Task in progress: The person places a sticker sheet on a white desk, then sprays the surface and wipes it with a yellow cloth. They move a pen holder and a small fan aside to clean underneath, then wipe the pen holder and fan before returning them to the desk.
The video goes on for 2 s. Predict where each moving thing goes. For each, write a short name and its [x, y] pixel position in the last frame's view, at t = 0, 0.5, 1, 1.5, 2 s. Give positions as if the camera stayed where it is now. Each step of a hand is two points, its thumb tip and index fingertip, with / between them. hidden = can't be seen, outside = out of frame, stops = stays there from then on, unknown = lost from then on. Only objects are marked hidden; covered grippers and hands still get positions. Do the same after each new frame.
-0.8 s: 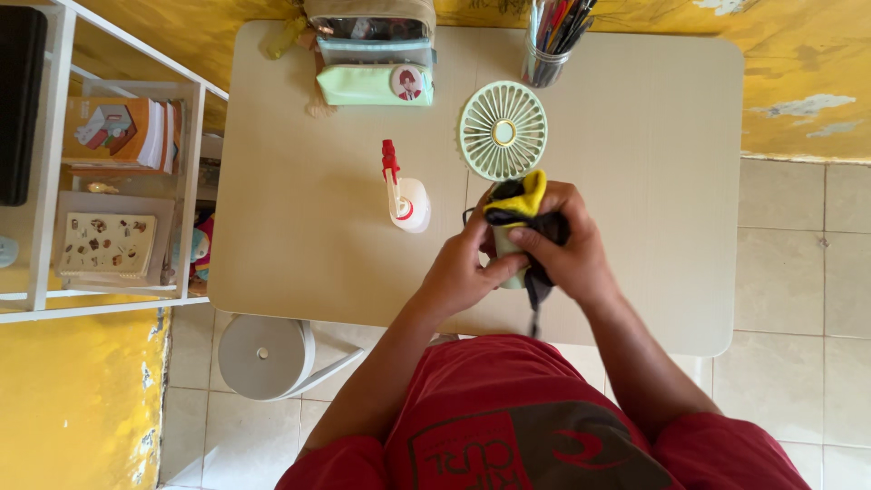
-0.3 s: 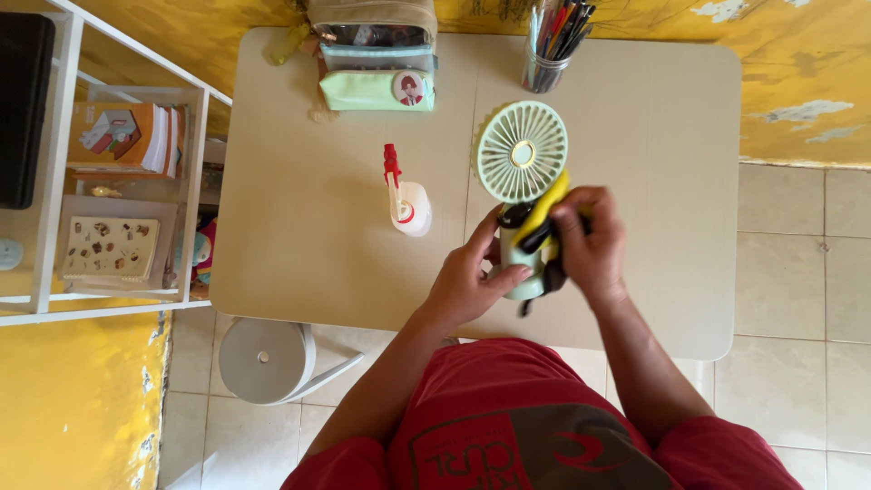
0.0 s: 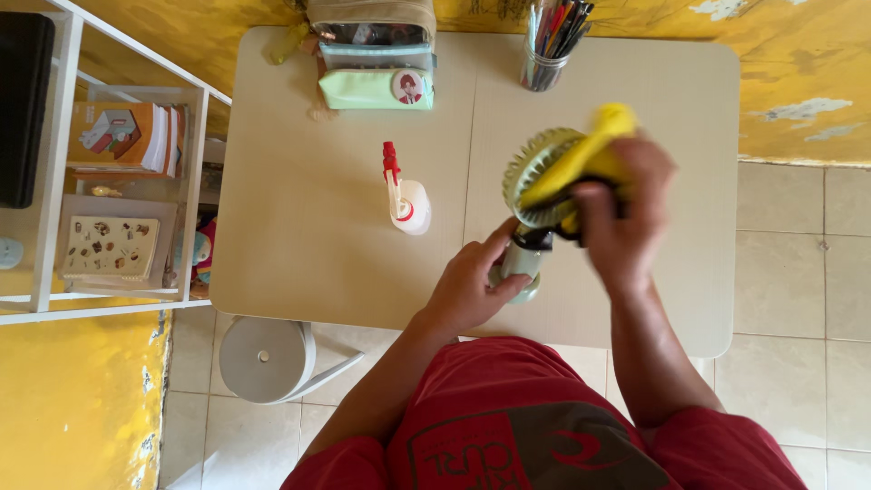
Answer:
small mint green fan: [538, 211] [475, 227] [519, 205] [527, 212] [480, 195]
yellow and black cloth: [582, 170] [559, 202] [554, 204] [561, 205] [585, 226]
left hand: [526, 282]/[513, 215] [494, 257]/[503, 230] [516, 279]/[508, 213] [513, 286]/[504, 217] [487, 266]/[464, 191]
right hand: [597, 188]/[613, 172] [538, 239]/[575, 195] [571, 193]/[584, 152] [554, 211]/[583, 153] [583, 220]/[577, 197]

